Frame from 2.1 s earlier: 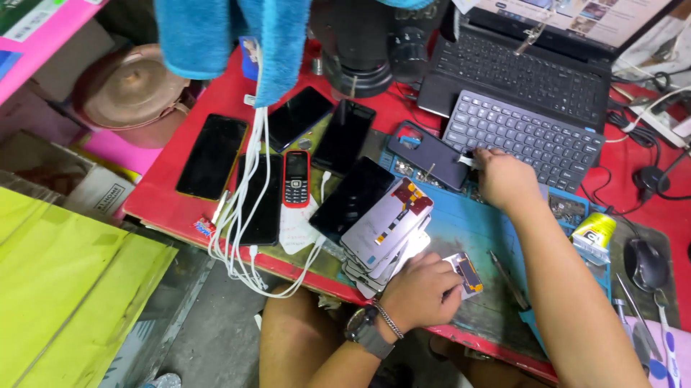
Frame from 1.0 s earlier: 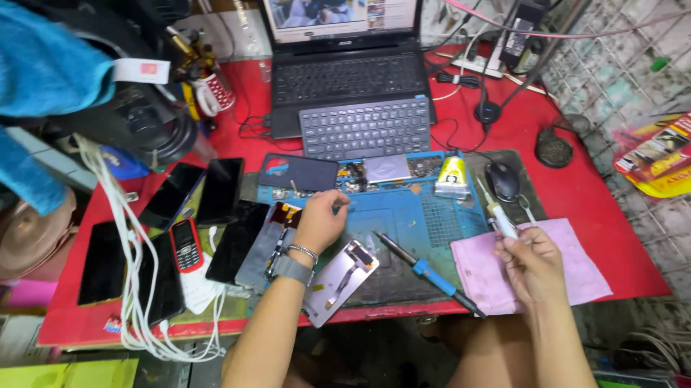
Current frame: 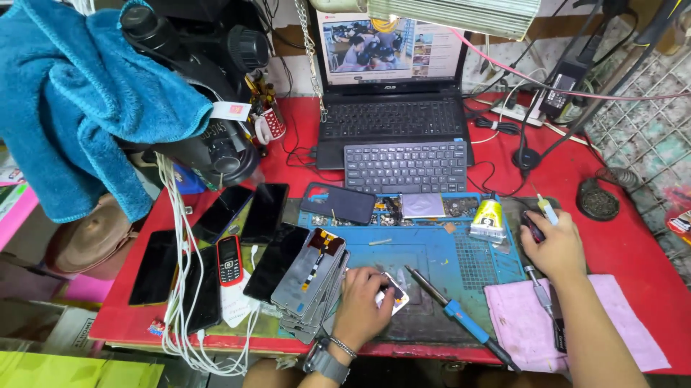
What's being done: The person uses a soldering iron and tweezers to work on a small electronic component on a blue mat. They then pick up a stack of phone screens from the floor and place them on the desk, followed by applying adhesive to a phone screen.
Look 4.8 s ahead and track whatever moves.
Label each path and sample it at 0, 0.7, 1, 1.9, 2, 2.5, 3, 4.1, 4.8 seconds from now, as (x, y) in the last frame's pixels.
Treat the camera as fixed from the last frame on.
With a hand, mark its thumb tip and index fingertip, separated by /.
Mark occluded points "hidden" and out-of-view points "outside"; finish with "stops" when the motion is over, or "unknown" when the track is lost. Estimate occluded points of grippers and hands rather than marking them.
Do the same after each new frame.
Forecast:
flux syringe with needle: (547, 210) (545, 209) (545, 209) (548, 230) (517, 263) (444, 328) (433, 315) (433, 314) (425, 309)
phone screen with silver back and flex cable: (387, 299) (386, 300) (386, 299) (375, 307) (376, 305) (381, 300) (384, 298) stops
left hand: (392, 291)/(390, 285) (389, 291)/(388, 285) (389, 289)/(388, 285) (366, 301)/(369, 286) (366, 317)/(364, 294) (380, 305)/(386, 299) (390, 293)/(393, 289) (392, 290)/(388, 287) (387, 293)/(388, 295)
right hand: (524, 231)/(529, 213) (524, 229)/(528, 212) (524, 228)/(529, 213) (560, 263)/(533, 235) (543, 298)/(512, 271) (444, 343)/(448, 323) (444, 336)/(458, 337) stops

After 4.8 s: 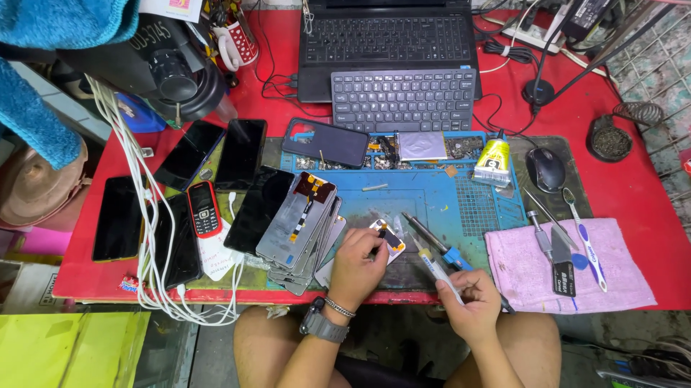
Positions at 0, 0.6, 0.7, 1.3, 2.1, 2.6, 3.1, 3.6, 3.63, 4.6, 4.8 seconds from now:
flux syringe with needle: (441, 274) (424, 270) (423, 270) (422, 270) (509, 246) (513, 255) stops
phone screen with silver back and flex cable: (380, 246) (379, 243) (379, 243) (380, 242) (381, 239) (382, 233) (383, 241) (384, 243) (385, 243) (332, 270) (330, 271)
metal tweezers: (551, 219) (551, 219) (551, 219) (551, 219) (551, 219) (551, 219) (564, 224) (473, 236) (475, 235) (450, 219) (453, 224)
left hand: (384, 245)/(385, 247) (387, 247)/(392, 241) (387, 247)/(393, 242) (387, 249)/(394, 244) (392, 251)/(398, 246) (395, 250)/(400, 243) (393, 245)/(399, 239) (390, 241)/(395, 237) (390, 241)/(396, 238) (396, 231)/(398, 227) (395, 232)/(397, 229)
right hand: (442, 284)/(456, 288) (439, 283)/(458, 296) (438, 282)/(457, 295) (438, 282)/(456, 296) (510, 257)/(524, 257) (583, 212)/(578, 205) (575, 231)/(579, 233) (483, 230)/(497, 236) (485, 231)/(503, 232) (458, 227)/(459, 215) (451, 228)/(458, 218)

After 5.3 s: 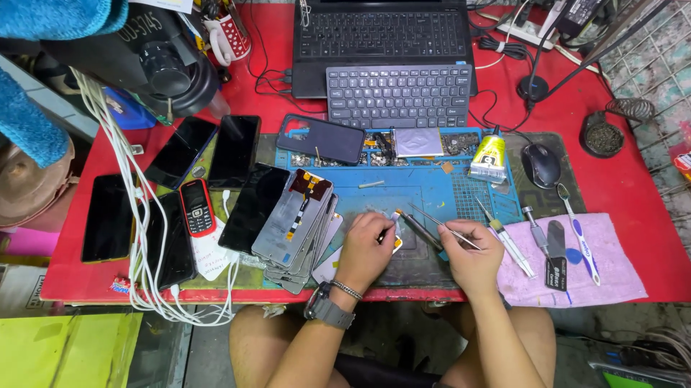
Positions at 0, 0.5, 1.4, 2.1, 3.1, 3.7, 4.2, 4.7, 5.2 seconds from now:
metal tweezers: (453, 232) (443, 228) (443, 231) (446, 229) (443, 232) stops
right hand: (443, 227)/(451, 223) (439, 228)/(446, 223) (440, 229)/(446, 225) (441, 230)/(445, 223) (436, 232)/(443, 226) (436, 233)/(442, 228) stops

